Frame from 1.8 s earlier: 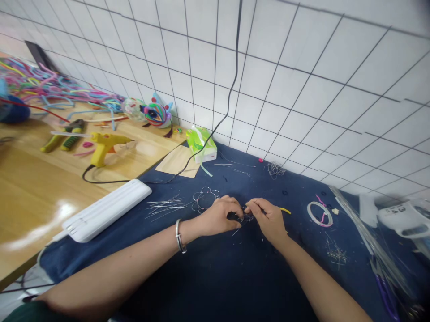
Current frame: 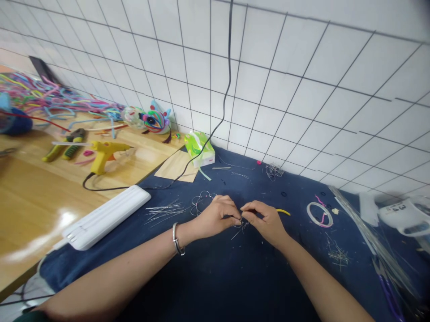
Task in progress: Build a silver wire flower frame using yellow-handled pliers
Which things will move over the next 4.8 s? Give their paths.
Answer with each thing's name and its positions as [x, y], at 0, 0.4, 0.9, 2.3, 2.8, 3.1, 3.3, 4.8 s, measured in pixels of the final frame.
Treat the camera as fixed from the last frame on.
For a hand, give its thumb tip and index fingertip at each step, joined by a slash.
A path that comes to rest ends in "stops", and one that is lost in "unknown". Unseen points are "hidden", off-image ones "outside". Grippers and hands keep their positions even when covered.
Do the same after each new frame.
yellow-handled pliers: [280, 211] [280, 211] [270, 213] [254, 224] [261, 207] [264, 221] [262, 221] [267, 221]
right hand: [245, 214]/[242, 211] [248, 212]/[244, 214] [268, 218]/[263, 216] [247, 230]/[247, 222] [262, 215]/[255, 209] [262, 227]/[258, 220] [256, 227]/[256, 224] [265, 225]/[261, 220]

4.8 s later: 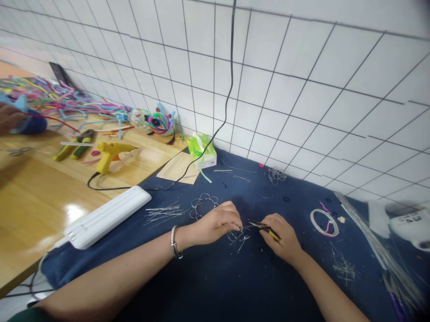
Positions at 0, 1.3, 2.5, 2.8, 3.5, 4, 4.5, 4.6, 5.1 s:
silver wire flower frame: [238, 235] [236, 246] [239, 247] [239, 246] [239, 246] [237, 248] [239, 246] [239, 246] [237, 242]
yellow-handled pliers: [266, 229] [254, 243] [259, 232] [263, 235] [261, 236] [260, 240] [260, 234] stops
left hand: [239, 227]/[243, 231] [243, 230]/[242, 238] [241, 238]/[244, 242] [243, 236]/[242, 239] [241, 239]/[243, 244] [240, 239]/[239, 242] [241, 238]/[242, 240] [241, 238]/[241, 240] [240, 232]/[240, 236]
right hand: [265, 232]/[261, 227] [245, 252]/[248, 241] [252, 239]/[249, 234] [254, 240]/[253, 239] [266, 236]/[258, 228] [266, 241]/[260, 231] [263, 236]/[261, 226] stops

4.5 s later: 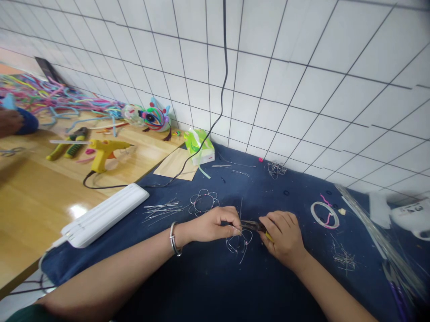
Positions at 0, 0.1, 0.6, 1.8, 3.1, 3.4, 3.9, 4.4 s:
silver wire flower frame: [238, 241] [238, 240] [236, 237] [227, 232] [227, 237] [229, 238] [230, 244] [227, 249]
yellow-handled pliers: [260, 228] [260, 228] [259, 229] [257, 219] [256, 216] stops
left hand: [240, 233]/[241, 235] [240, 233]/[240, 235] [239, 227]/[239, 231] [232, 217]/[236, 220] [235, 218]/[240, 221] [234, 224]/[239, 223] [235, 228]/[233, 228] [231, 235]/[234, 232]
right hand: [262, 230]/[261, 220] [263, 230]/[261, 220] [264, 232]/[261, 222] [261, 223]/[260, 215] [249, 218]/[241, 220] [250, 220]/[243, 222] [248, 220]/[240, 224] [243, 222]/[239, 227]

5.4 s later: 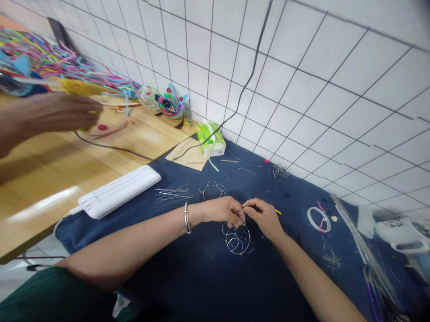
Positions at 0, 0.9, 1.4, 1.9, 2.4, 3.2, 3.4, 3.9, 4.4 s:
silver wire flower frame: [237, 238] [238, 232] [238, 226] [238, 228] [240, 230] stops
yellow-handled pliers: [277, 211] [263, 209] [268, 219] [262, 230] stops
left hand: [238, 225]/[244, 226] [247, 213]/[243, 218] [245, 210]/[242, 215] [246, 213]/[242, 219] [246, 213]/[246, 219] [241, 213]/[242, 219] [241, 212]/[244, 217] [242, 211]/[244, 218] [246, 211]/[249, 217]
right hand: [246, 209]/[244, 207] [256, 215]/[257, 201] [269, 222]/[268, 216] [261, 236]/[261, 228] stops

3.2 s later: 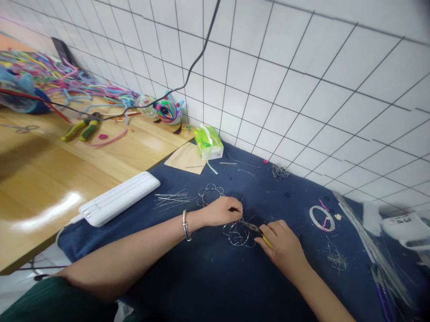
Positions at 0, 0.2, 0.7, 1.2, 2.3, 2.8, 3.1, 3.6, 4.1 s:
left hand: [239, 214]/[241, 221] [239, 214]/[242, 219] [240, 212]/[242, 220] [244, 213]/[247, 218] [245, 207]/[248, 214] [245, 207]/[248, 215] [245, 206]/[248, 212] stops

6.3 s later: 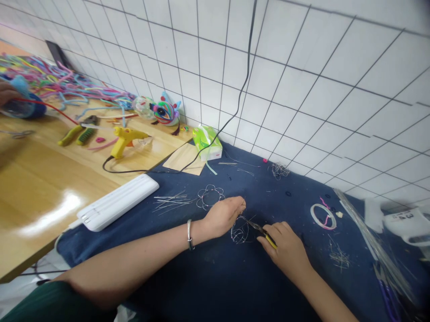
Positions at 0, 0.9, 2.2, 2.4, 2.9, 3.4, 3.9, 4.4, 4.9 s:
left hand: [243, 207]/[243, 212] [242, 211]/[246, 214] [244, 215]/[248, 219] stops

